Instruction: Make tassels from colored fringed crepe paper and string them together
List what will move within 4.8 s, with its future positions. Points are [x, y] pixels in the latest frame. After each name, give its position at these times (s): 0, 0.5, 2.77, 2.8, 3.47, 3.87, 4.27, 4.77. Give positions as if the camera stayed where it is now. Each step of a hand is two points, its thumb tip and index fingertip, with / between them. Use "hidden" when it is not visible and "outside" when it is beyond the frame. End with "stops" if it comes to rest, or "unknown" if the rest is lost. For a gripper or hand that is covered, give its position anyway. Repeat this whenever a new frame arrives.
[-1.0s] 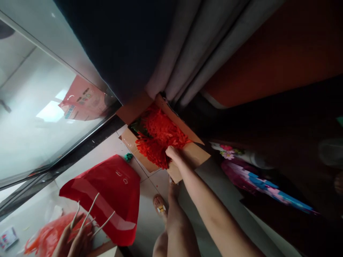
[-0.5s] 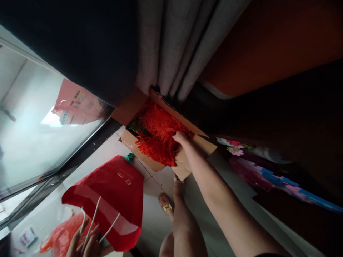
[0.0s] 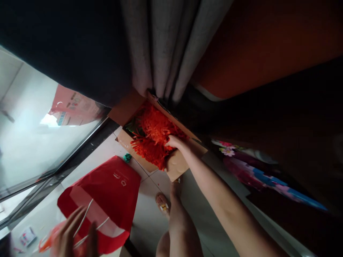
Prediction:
red gift bag with white handles: hidden [104, 201] [99, 207] [99, 208] hidden hidden hidden hidden
stack of orange fringed crepe paper: [155, 139] [158, 137] [177, 214] [182, 217] hidden hidden hidden hidden
right hand: [165, 140]/[166, 138] [164, 145]/[162, 137] [222, 246]/[208, 237] outside/[216, 249] unknown

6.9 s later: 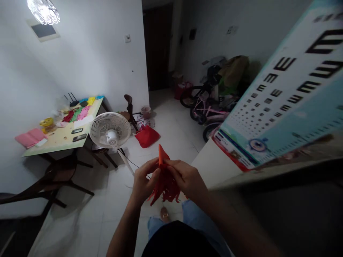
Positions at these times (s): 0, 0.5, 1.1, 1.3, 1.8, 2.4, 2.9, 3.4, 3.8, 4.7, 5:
stack of orange fringed crepe paper: [165, 178] [155, 127] [154, 89] [154, 88] [141, 89] [124, 90] [114, 88] [106, 90] [95, 90] [85, 96] [81, 96]
left hand: [159, 169]/[161, 158] [149, 123]/[147, 114] [152, 88]/[150, 85] [150, 87]/[149, 84] [137, 86]/[134, 85] [119, 89]/[117, 88] [111, 88]/[109, 87] [101, 89]/[100, 89] [91, 91]/[89, 91] [81, 98]/[78, 97] [78, 97]/[75, 95]
right hand: [169, 166]/[160, 161] [153, 117]/[149, 119] [153, 86]/[150, 89] [153, 85]/[149, 87] [138, 88]/[135, 87] [121, 88]/[119, 90] [112, 85]/[111, 89] [102, 86]/[106, 89] [91, 87]/[95, 90] [80, 94]/[83, 97] [80, 95]/[77, 96]

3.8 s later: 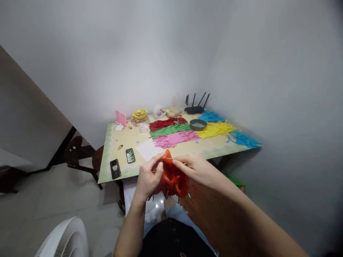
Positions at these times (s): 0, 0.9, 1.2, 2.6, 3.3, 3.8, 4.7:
stack of orange fringed crepe paper: [171, 177] [151, 147] [167, 127] [200, 148] [194, 145] [194, 140] [185, 134]
left hand: [161, 163]/[166, 154] [143, 142]/[143, 134] [162, 122]/[162, 116] [192, 139]/[192, 134] [187, 135]/[184, 130] [186, 135]/[186, 129] [188, 129]/[191, 130]
right hand: [172, 161]/[179, 175] [148, 136]/[149, 143] [167, 122]/[162, 119] [195, 138]/[192, 139] [191, 134]/[188, 134] [192, 130]/[191, 130] [194, 126]/[191, 126]

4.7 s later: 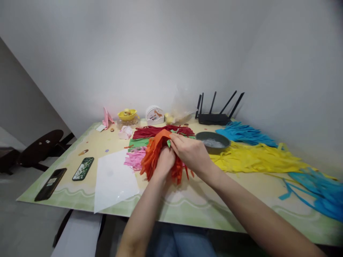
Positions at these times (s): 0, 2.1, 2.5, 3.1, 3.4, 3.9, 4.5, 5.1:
stack of orange fringed crepe paper: [159, 153] [179, 184] [176, 181] [172, 181] [170, 186] [174, 187] [177, 189] [176, 187]
white paper sheet: [115, 179] [115, 179] [115, 179] [115, 179] [115, 179] [115, 179] [110, 177] [111, 167]
left hand: [171, 146]/[176, 148] [183, 193]/[175, 174] [182, 192]/[175, 173] [167, 185]/[166, 172] [154, 190]/[154, 176] [155, 191]/[155, 174] [112, 185]/[108, 177] [174, 205]/[175, 197]

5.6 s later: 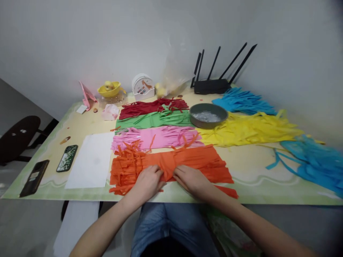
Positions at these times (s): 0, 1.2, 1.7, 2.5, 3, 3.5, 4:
single orange fringed crepe sheet: hidden hidden [158, 129] [162, 135] [161, 128] [157, 127] [155, 123]
right hand: [174, 176]/[175, 178] [164, 162]/[159, 155] [175, 124]/[165, 119] [174, 132]/[172, 137] [187, 124]/[171, 121] [176, 128]/[170, 132] [167, 122]/[168, 125]

